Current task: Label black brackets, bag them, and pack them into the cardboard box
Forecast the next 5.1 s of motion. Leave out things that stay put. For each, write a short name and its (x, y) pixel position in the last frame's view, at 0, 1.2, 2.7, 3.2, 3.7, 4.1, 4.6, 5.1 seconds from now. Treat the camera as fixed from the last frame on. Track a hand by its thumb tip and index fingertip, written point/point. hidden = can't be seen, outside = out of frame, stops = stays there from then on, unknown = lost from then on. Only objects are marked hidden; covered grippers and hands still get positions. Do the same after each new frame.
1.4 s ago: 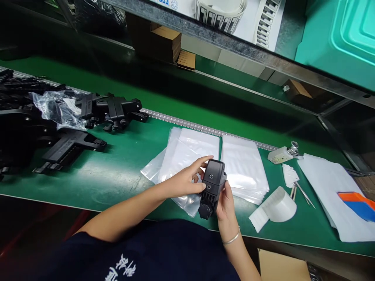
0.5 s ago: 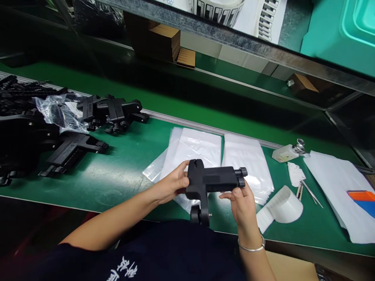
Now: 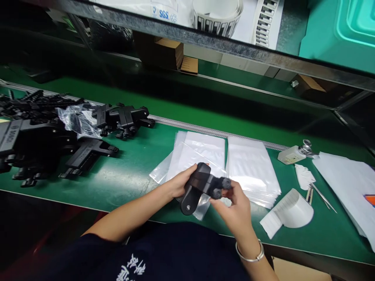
black plastic bracket: (202, 186) (217, 190) (203, 183) (209, 190) stops
white label backing strip: (289, 212) (309, 218) (287, 218) stops
small black and white label: hidden (300, 209) (316, 190) (211, 193) stops
left hand: (198, 163)/(207, 167) (304, 216)/(305, 203) (196, 171)/(200, 165) (201, 186)/(208, 177) stops
right hand: (212, 196)/(220, 183) (300, 219)/(301, 210) (297, 188)/(301, 184) (217, 188)/(217, 195) stops

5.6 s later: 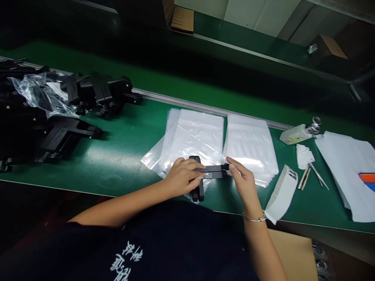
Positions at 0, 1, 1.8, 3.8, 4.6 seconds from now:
black plastic bracket: (205, 173) (209, 175) (235, 182) (234, 188) (208, 168)
small black and white label: (208, 176) (209, 182) (243, 173) (246, 181) (213, 169)
left hand: (199, 176)/(205, 178) (183, 151)/(187, 139) unknown
right hand: (228, 166)/(225, 160) (222, 188)/(224, 172) (256, 183)/(251, 176) (248, 190)/(237, 172) (219, 178)/(220, 168)

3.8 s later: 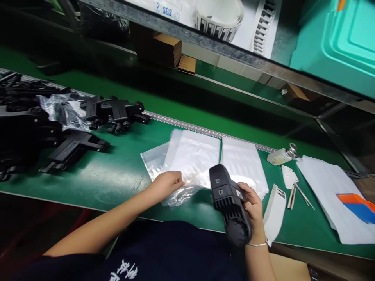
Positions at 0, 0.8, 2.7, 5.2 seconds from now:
black plastic bracket: (230, 201) (206, 184) (207, 208) hidden
black plastic bracket: (73, 148) (73, 148) (73, 148) (84, 148)
small black and white label: (240, 194) (210, 184) (197, 212) hidden
clear plastic bag: (189, 181) (186, 179) (223, 208) hidden
left hand: (182, 183)/(180, 186) (190, 189)/(189, 194) unknown
right hand: (241, 202)/(231, 187) (216, 193)/(217, 183) (242, 214)/(231, 198) unknown

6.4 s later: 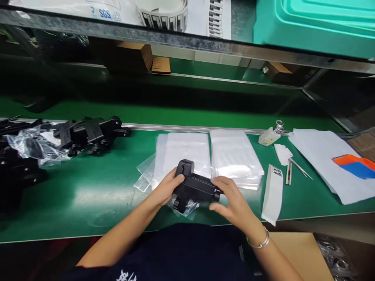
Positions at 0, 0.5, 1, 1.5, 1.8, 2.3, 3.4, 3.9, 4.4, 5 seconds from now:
black plastic bracket: (193, 187) (192, 188) (195, 183) (188, 190) (188, 186) (192, 184) (192, 173) (191, 174) (186, 166) (206, 188)
left hand: (183, 176)/(189, 171) (187, 173)/(191, 173) (185, 193)/(192, 180) (182, 203)/(184, 180) (181, 190)/(179, 172) (178, 172)/(183, 167) (179, 166)/(184, 160) (176, 164)/(182, 160) (169, 151)/(181, 154) (201, 176)/(204, 161)
right hand: (217, 196)/(215, 179) (221, 191)/(217, 183) (223, 183)/(224, 175) (217, 182)/(211, 182) (218, 184)/(211, 181) (220, 183)/(214, 178) (217, 169)/(218, 166) (218, 172)/(214, 171) (201, 195)/(203, 175) unknown

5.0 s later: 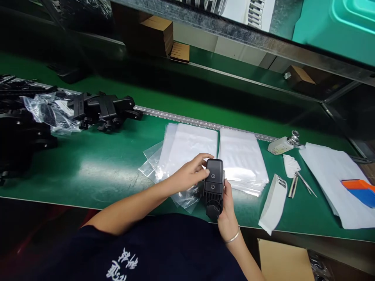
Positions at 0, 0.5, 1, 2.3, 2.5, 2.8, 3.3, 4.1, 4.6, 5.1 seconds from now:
black plastic bracket: (214, 186) (215, 183) (203, 177) (200, 176) stops
white label backing strip: (273, 204) (273, 204) (273, 204) (272, 203) (265, 209) (258, 219) (263, 201) (272, 199) stops
small black and white label: hidden hidden hidden (279, 189) (276, 198) (277, 198) (304, 174) (203, 182) stops
left hand: (210, 173)/(214, 158) (194, 199)/(209, 171) (184, 165)/(195, 171) (255, 184)/(253, 177) (276, 199)/(275, 191) (280, 196)/(270, 193) (243, 188)/(246, 175) (196, 174)/(201, 165) (194, 174)/(200, 164) (192, 186)/(199, 182)

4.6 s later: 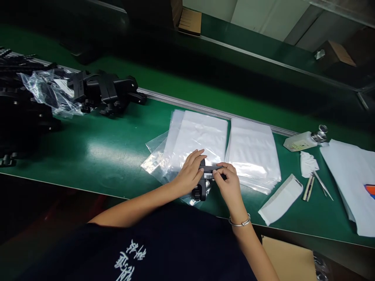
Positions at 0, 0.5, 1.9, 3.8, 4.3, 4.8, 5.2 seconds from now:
black plastic bracket: (205, 174) (206, 174) (208, 173) (263, 195) (231, 194) (199, 194) (193, 183)
small black and white label: (209, 176) (209, 176) (212, 175) hidden hidden (209, 186) (197, 177)
clear plastic bag: (180, 162) (180, 162) (180, 162) (168, 149) (172, 146) (174, 150) (176, 152)
left hand: (201, 168)/(207, 158) (198, 181)/(205, 177) (200, 176)/(207, 176) (178, 164)/(176, 165) (174, 162)/(174, 161) (180, 163)/(178, 171) (179, 172)/(182, 174)
right hand: (214, 171)/(215, 177) (217, 170)/(218, 178) (226, 175)/(224, 165) (270, 189)/(263, 167) unknown

